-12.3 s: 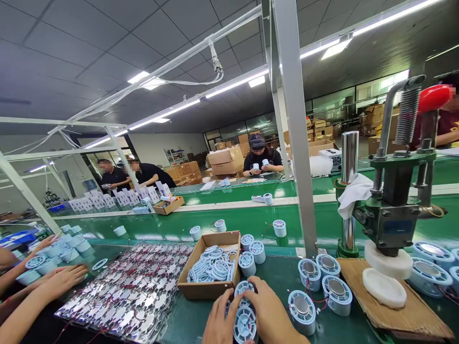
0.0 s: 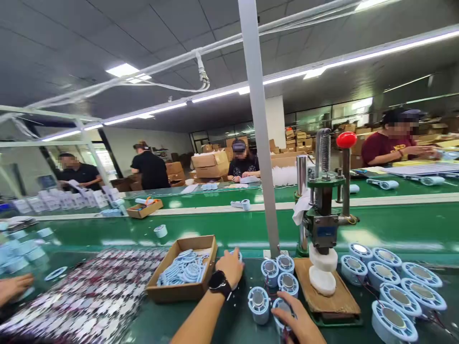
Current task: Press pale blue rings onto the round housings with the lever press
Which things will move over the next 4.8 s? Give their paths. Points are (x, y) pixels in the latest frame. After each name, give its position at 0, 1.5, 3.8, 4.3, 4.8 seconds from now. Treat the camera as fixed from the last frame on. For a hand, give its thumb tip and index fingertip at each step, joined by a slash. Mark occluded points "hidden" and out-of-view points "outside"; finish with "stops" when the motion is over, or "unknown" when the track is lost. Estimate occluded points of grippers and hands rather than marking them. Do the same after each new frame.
pale blue round housing with wires: (282, 313) outside outside outside outside
pale blue plastic ring: hidden (199, 246) outside (320, 334) (322, 335)
pale blue round housing with wires: (236, 259) (236, 272) stops
left hand: (244, 266)/(238, 253) (207, 248)/(205, 245) outside/(268, 338) unknown
right hand: (285, 329)/(271, 310) outside outside/(313, 330) outside/(322, 308) outside/(320, 310)

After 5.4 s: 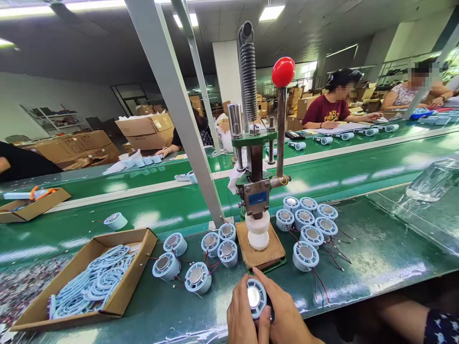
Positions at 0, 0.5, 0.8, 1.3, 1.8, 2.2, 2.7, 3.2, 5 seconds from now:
press lever with red knob: (283, 72) (283, 72) (283, 72) (283, 72) (283, 72) (271, 71) (275, 71) hidden (280, 88)
pale blue round housing with wires: (255, 298) (256, 298) (255, 298) (255, 299) (255, 300) (239, 251) (255, 235) (257, 241) (358, 234)
pale blue plastic ring: (254, 296) (252, 300) (252, 301) (253, 300) (251, 302) (244, 251) hidden hidden (360, 231)
pale blue round housing with wires: (197, 278) (197, 278) (197, 278) (197, 278) (197, 278) (197, 278) (197, 278) (197, 284) (226, 305)
left hand: (256, 305)/(246, 280) (254, 310)/(245, 283) (252, 313)/(245, 283) (249, 315)/(244, 284) (255, 312)/(245, 283) (250, 259)/(238, 238) (266, 243)/(257, 219) (198, 285)/(195, 264) (235, 315)/(219, 287)
right hand: (263, 311)/(252, 271) (264, 320)/(252, 278) (269, 324)/(256, 277) (266, 318)/(269, 329) (274, 311)/(277, 328) (274, 56)/(260, 67) (284, 53)/(266, 72) unknown

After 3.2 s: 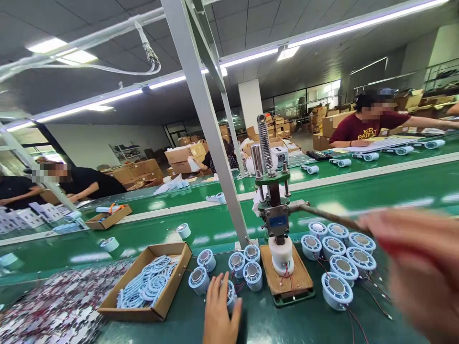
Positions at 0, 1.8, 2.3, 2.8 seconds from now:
pale blue round housing with wires: (283, 262) (401, 268) (406, 270) (412, 272)
pale blue plastic ring: hidden (398, 262) (406, 265) (415, 267)
pale blue round housing with wires: (228, 294) (254, 320) (254, 322) (285, 325)
left hand: (229, 296)/(226, 276) (262, 331)/(247, 301) (165, 278)/(160, 276) (163, 267)/(168, 262)

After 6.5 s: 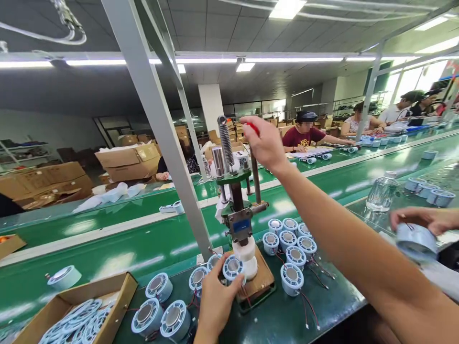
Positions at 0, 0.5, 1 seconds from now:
press lever with red knob: (251, 130) (302, 160) (279, 145)
pale blue round housing with wires: (234, 270) (249, 268) (249, 268)
left hand: (244, 278)/(235, 257) (231, 270)/(225, 249) (209, 319)/(226, 290)
right hand: (250, 130)/(244, 123) (281, 146)/(260, 150) (280, 152)/(269, 136)

